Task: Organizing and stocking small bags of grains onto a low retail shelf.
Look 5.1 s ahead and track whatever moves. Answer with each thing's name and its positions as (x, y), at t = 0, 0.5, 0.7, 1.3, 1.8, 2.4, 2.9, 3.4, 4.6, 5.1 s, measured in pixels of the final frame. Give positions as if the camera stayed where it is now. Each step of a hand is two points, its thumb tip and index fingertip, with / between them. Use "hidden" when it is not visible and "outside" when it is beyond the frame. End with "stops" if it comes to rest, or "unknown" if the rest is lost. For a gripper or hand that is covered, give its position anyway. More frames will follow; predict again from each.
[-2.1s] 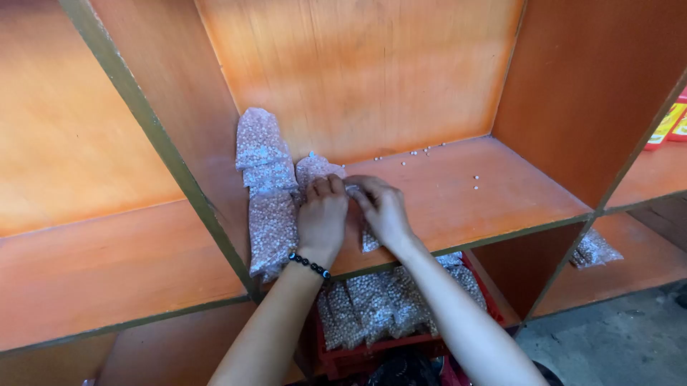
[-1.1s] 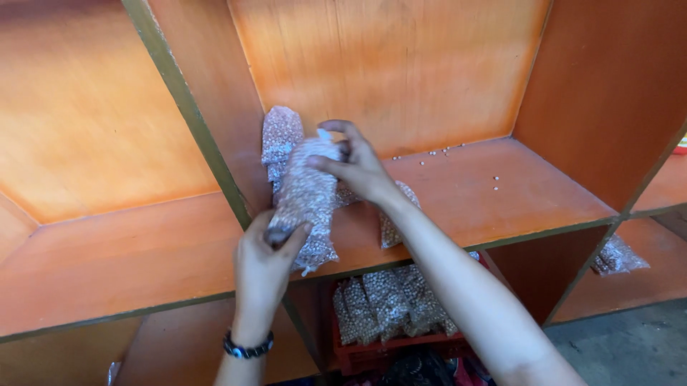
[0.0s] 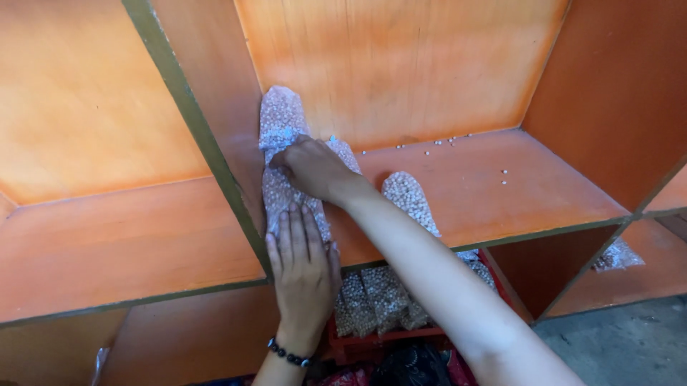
clear bag of pinkish beans: (290, 199) (293, 194) (292, 192) (292, 195) (294, 198) (308, 230) stops
clear bag of pinkish beans: (343, 157) (343, 157) (343, 157) (343, 157) (343, 157) (343, 157) (341, 161) (347, 163) (317, 166) (280, 182)
left hand: (331, 245)/(303, 212) (296, 231)/(292, 190) (305, 229)/(293, 191) (303, 242)/(306, 205) (291, 249)/(292, 214) (354, 232)/(346, 203) (364, 207)/(349, 193) (358, 197)/(344, 176) (292, 195)/(295, 165) (268, 226)/(274, 188)
right hand: (287, 171)/(273, 165) (306, 179)/(278, 164) (313, 182)/(291, 156) (334, 249)/(322, 226) (331, 245)/(316, 227) (373, 204)/(359, 183) (352, 190)/(344, 167) (370, 187)/(359, 170) (340, 130)/(313, 124) (288, 164)/(275, 146)

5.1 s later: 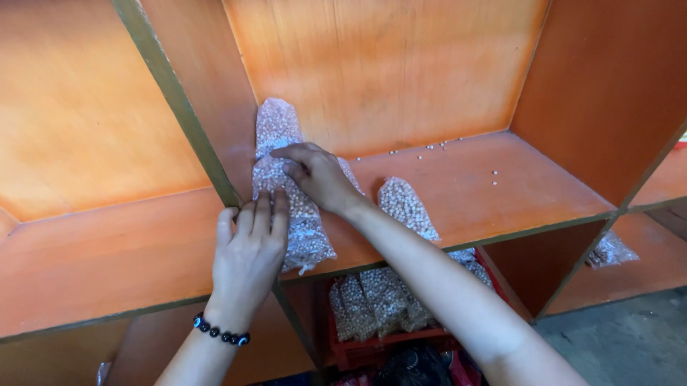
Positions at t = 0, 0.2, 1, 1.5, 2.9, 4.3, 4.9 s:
clear bag of pinkish beans: (348, 174) (348, 174) (348, 174) (348, 174) (337, 174) (368, 149) (285, 73)
left hand: (270, 226)/(275, 190) (286, 242)/(287, 198) (291, 235)/(282, 198) (286, 234)/(286, 201) (359, 210)/(341, 204) (343, 155)/(344, 145) (267, 82)/(266, 84)
right hand: (287, 169)/(275, 153) (293, 170)/(267, 158) (267, 169)/(255, 155) (315, 226)/(301, 199) (354, 195)/(345, 184) (359, 166)/(359, 141) (293, 90)/(284, 54)

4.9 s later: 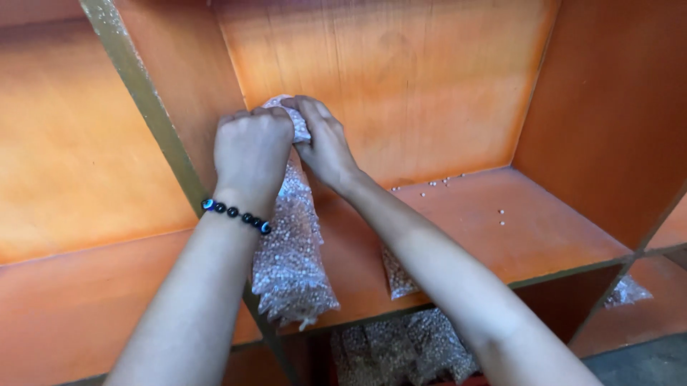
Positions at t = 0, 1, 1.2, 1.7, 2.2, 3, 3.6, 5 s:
clear bag of pinkish beans: (289, 118) (261, 137) (259, 136) (272, 137) (260, 146) (271, 152) stops
clear bag of pale chickpeas: (400, 274) (400, 274) (400, 274) (400, 274) (400, 274) (423, 253) (410, 250) (335, 214)
left hand: (270, 127)/(269, 128) (273, 158)/(266, 134) (271, 163)/(267, 160) (274, 161)/(265, 150) (287, 149)/(268, 128) (403, 208)/(418, 176) (416, 294)/(408, 270) (349, 243)/(336, 228)
right hand: (296, 133)/(288, 99) (258, 136)/(254, 131) (263, 133)/(259, 124) (390, 225)/(383, 212) (434, 273)/(426, 256) (432, 289)/(426, 274) (431, 289)/(420, 255) (350, 243)/(336, 225)

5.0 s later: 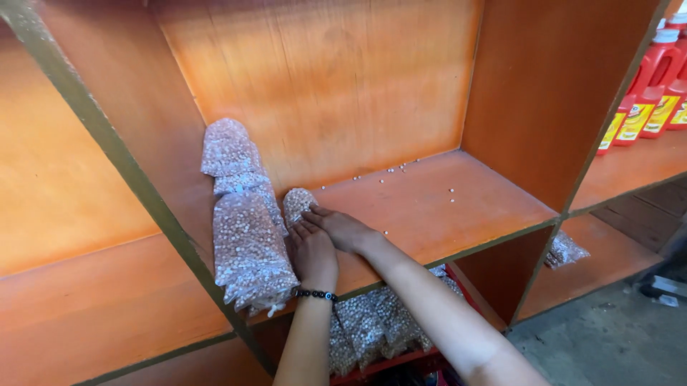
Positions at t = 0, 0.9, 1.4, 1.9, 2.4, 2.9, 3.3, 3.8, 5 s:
clear bag of pale chickpeas: (301, 207) (295, 203) (309, 205) (341, 227) stops
left hand: (314, 233)/(301, 219) (310, 229)/(297, 216) (317, 234)/(307, 220) (346, 227)/(345, 216) (352, 226)/(345, 217) (452, 250)/(447, 234) (592, 297)/(591, 278) (594, 314)/(588, 304) (573, 278)/(575, 259)
right hand: (315, 233)/(301, 217) (310, 227)/(297, 210) (327, 230)/(325, 212) (395, 294)/(385, 267) (420, 308)/(396, 284) (527, 331)/(512, 313) (580, 299)/(573, 289) (605, 305)/(600, 294) (598, 275)/(597, 260)

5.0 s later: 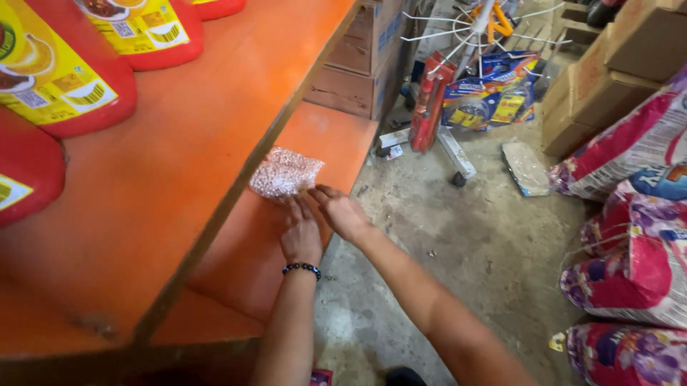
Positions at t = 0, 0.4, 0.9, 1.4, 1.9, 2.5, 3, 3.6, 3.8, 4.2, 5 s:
knotted clear bag of pale chickpeas: (286, 175) (282, 172) (290, 191) (295, 228) (286, 292) outside hidden hidden hidden hidden hidden
left hand: (306, 220)/(297, 195) (313, 213)/(287, 186) (299, 214)/(280, 207) (301, 243)/(292, 232) (291, 329)/(273, 303) unknown
right hand: (322, 208)/(312, 190) (309, 202)/(286, 162) (307, 213)/(308, 196) (312, 244)/(311, 230) (307, 326)/(306, 305) outside unknown

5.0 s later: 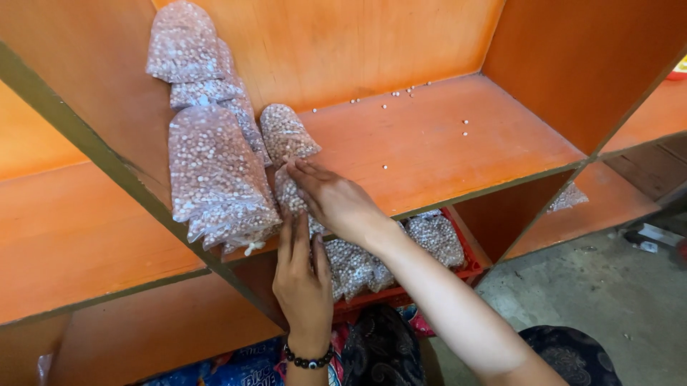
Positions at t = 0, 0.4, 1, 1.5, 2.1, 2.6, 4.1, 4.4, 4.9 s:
knotted clear bag of pale chickpeas: (297, 196) (296, 199) (292, 199) (302, 195) (332, 160) (338, 164) (340, 174) (333, 177) (305, 184)
left hand: (316, 237)/(301, 212) (313, 235)/(299, 211) (314, 238)/(300, 214) (324, 234)/(306, 212) (328, 166)/(310, 139) (331, 173)/(324, 149) (297, 170)/(321, 159) (337, 179)/(303, 155) (338, 222)/(323, 188)
right hand: (306, 195)/(289, 165) (311, 195)/(293, 166) (278, 189)/(280, 171) (290, 178)/(296, 159) (347, 154)/(351, 121) (347, 164)/(345, 137) (350, 159)/(358, 131) (341, 168)/(355, 140) (327, 184)/(313, 165)

